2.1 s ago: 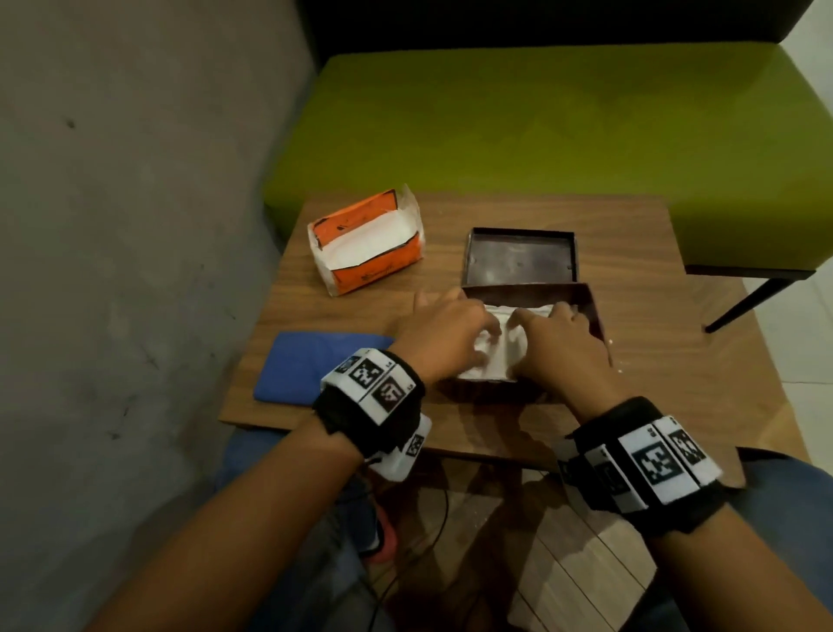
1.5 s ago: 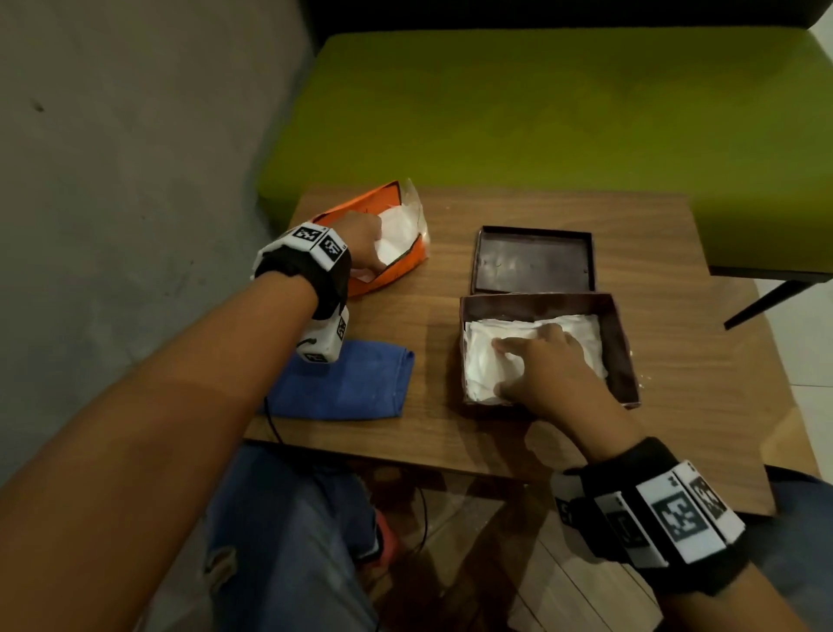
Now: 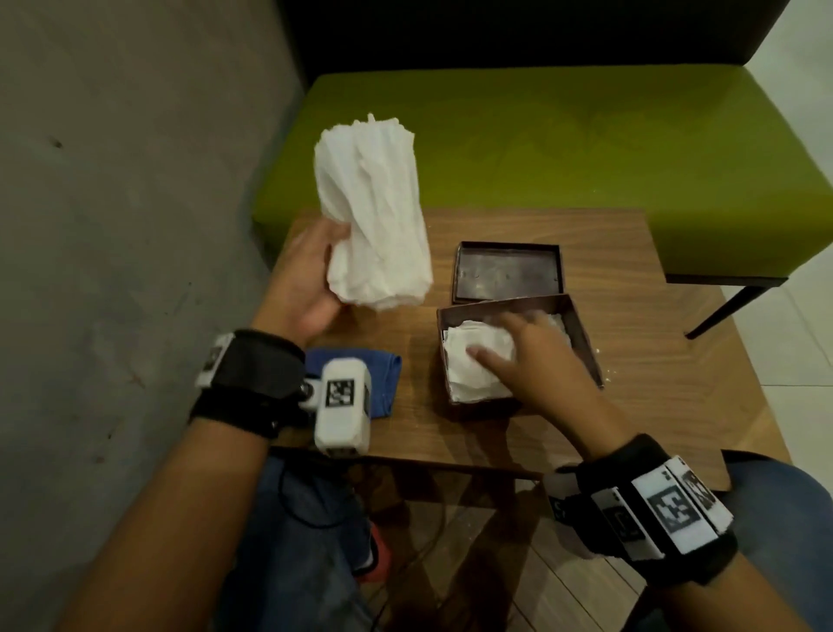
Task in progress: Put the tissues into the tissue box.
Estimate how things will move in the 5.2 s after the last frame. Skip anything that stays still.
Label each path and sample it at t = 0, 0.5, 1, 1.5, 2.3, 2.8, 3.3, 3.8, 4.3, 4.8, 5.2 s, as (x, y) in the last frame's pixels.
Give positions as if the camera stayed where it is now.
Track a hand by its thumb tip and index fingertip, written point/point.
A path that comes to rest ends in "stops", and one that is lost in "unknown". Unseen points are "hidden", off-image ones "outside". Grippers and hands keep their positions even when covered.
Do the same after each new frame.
stack of white tissues: (374, 212) (514, 354) (524, 384) (533, 334) (503, 363) (519, 337) (506, 348) stops
left hand: (357, 223)/(373, 208) (489, 322)/(492, 309) (493, 316)/(508, 315) (486, 348)/(480, 320) (472, 323)/(453, 291) (464, 318)/(456, 290) (477, 337)/(480, 303) (481, 374)/(490, 340) (417, 272)/(421, 268) (363, 293)/(359, 263) (353, 280)/(355, 273)
right hand: (468, 347)/(482, 316) (528, 318)/(505, 309) (508, 346)/(497, 334) (530, 326)/(528, 302) (521, 352)/(548, 300) (550, 327)/(570, 278) (544, 357)/(531, 298) (503, 372)/(494, 342) (495, 337)/(497, 307) (499, 366)/(494, 341) (501, 364)/(494, 338)

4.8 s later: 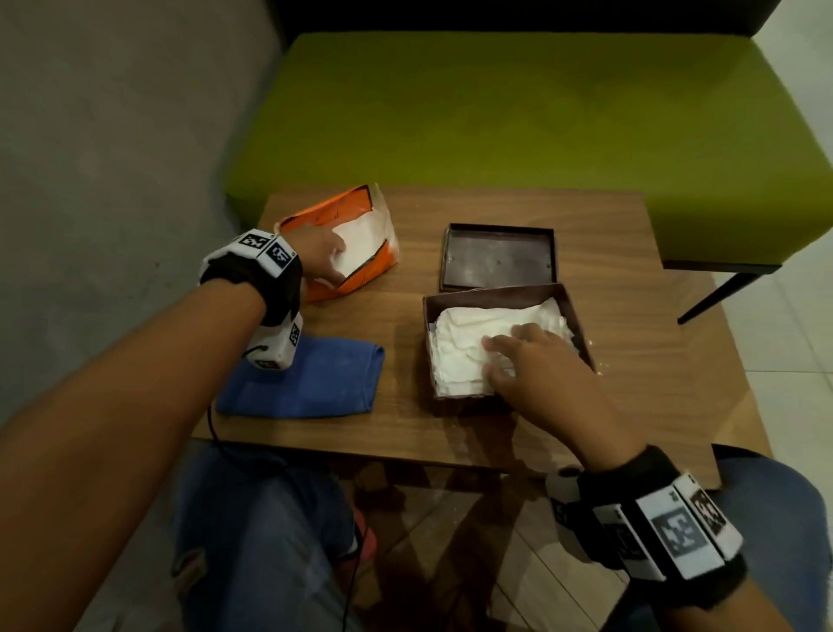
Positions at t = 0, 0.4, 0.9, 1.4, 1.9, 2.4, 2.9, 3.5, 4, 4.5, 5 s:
orange plastic tissue wrapper: (341, 241) (341, 241) (341, 241) (354, 223) (364, 236) (347, 250) stops
stack of white tissues: (357, 241) (359, 238) (361, 232) (370, 226) (367, 230) (361, 182) (416, 248) (503, 350) (508, 350) (499, 306) (496, 352)
left hand: (344, 277)/(340, 245) (332, 263)/(335, 256) (347, 252)/(353, 236) (367, 242)/(372, 203) (350, 235)/(357, 213) (319, 180)/(319, 165) (378, 271)/(384, 234) (481, 287)/(496, 279) (472, 283)/(491, 282) (440, 328)/(435, 296) (422, 303)/(420, 275)
right hand: (487, 360)/(483, 332) (489, 358)/(482, 330) (489, 356)/(482, 326) (488, 358)/(483, 328) (487, 360)/(483, 329) (487, 361)/(483, 328) (501, 270)/(523, 242) (513, 302)/(479, 287) (486, 316)/(472, 303) (541, 289)/(517, 266) (540, 309)/(509, 291)

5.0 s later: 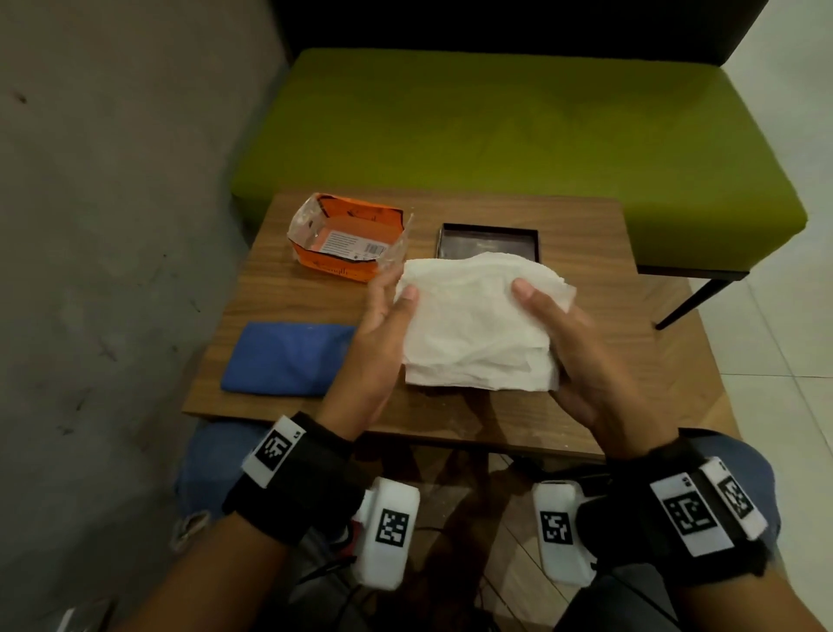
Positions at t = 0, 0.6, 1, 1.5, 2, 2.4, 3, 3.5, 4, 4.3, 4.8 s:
dark plastic tissue box lid: (488, 245) (488, 245) (488, 245) (488, 245) (488, 245) (488, 245) (488, 245) (488, 245) (488, 245) (497, 247) (506, 231)
stack of white tissues: (480, 322) (488, 320) (493, 321) (474, 333) (492, 304) (485, 319) (484, 322) (482, 320) (482, 323) (492, 325) (497, 324)
left hand: (416, 282)/(415, 258) (439, 306)/(430, 296) (441, 320)/(432, 298) (426, 287)/(420, 284) (453, 292)/(439, 247) (460, 327)/(457, 274) (441, 310)/(443, 285) (471, 338)/(477, 318) (433, 255)/(453, 252) (433, 279)/(451, 265) (446, 238)/(452, 227)
right hand: (518, 284)/(493, 274) (515, 305)/(518, 276) (520, 303)/(521, 274) (510, 322)/(505, 291) (522, 302)/(535, 262) (511, 305)/(513, 263) (521, 352)/(511, 333) (488, 315)/(494, 299) (481, 349)/(480, 306) (490, 351)/(487, 309) (491, 346)/(491, 304)

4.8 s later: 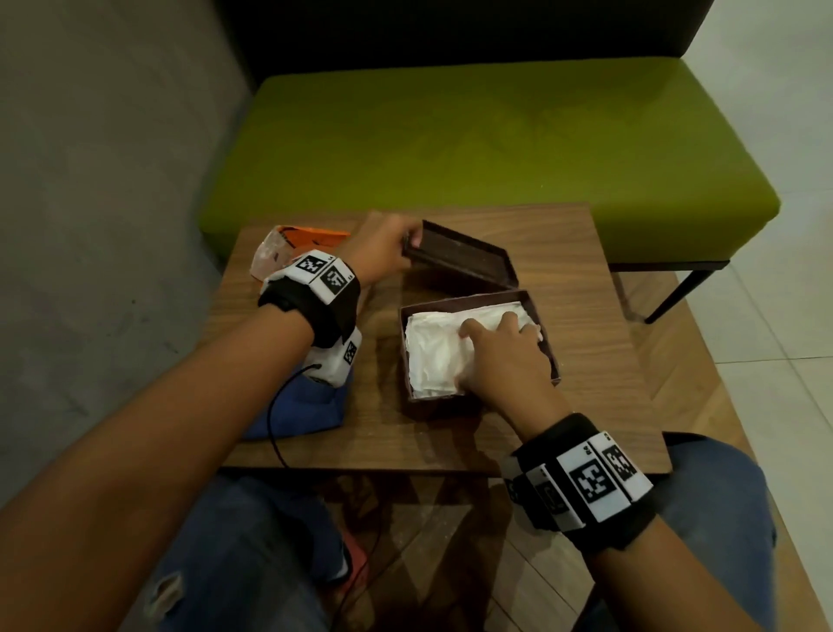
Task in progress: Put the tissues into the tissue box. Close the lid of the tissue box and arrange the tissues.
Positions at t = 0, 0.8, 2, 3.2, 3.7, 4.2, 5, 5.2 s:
dark brown tissue box: (476, 351) (476, 351) (473, 368) (474, 361) (474, 363) (461, 337) (457, 346) (456, 345)
dark plastic tissue box lid: (461, 255) (459, 293) (464, 354) (467, 343) (466, 348) hidden hidden hidden
stack of white tissues: (465, 348) (476, 368) hidden hidden hidden hidden hidden hidden
left hand: (410, 262)/(414, 251) (384, 248)/(393, 262) (407, 294)/(412, 292) (416, 286)/(415, 290) (417, 273)/(417, 305) (410, 371)/(416, 306) (453, 328)/(452, 324) (449, 320)/(449, 319)
right hand: (464, 370)/(462, 325) (537, 242)/(527, 270) (526, 287)/(532, 300) (523, 289)/(543, 302) (531, 280)/(525, 320) (467, 363)/(520, 293) (429, 352)/(471, 280) (428, 352)/(460, 280)

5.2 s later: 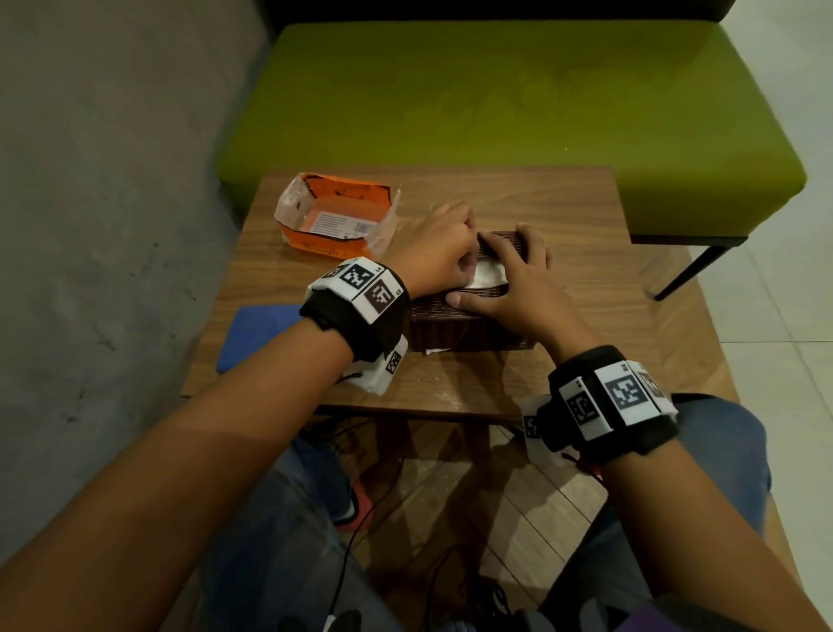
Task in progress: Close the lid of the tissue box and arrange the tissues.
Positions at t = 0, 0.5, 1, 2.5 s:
stack of white tissues: (485, 272) (483, 273) (488, 276) (477, 256)
left hand: (472, 267)/(471, 267) (486, 267)/(482, 249) (487, 278)/(486, 264) (444, 251)/(439, 227)
right hand: (450, 298)/(483, 231) (451, 297)/(493, 230) (457, 301)/(499, 234) (456, 280)/(507, 224)

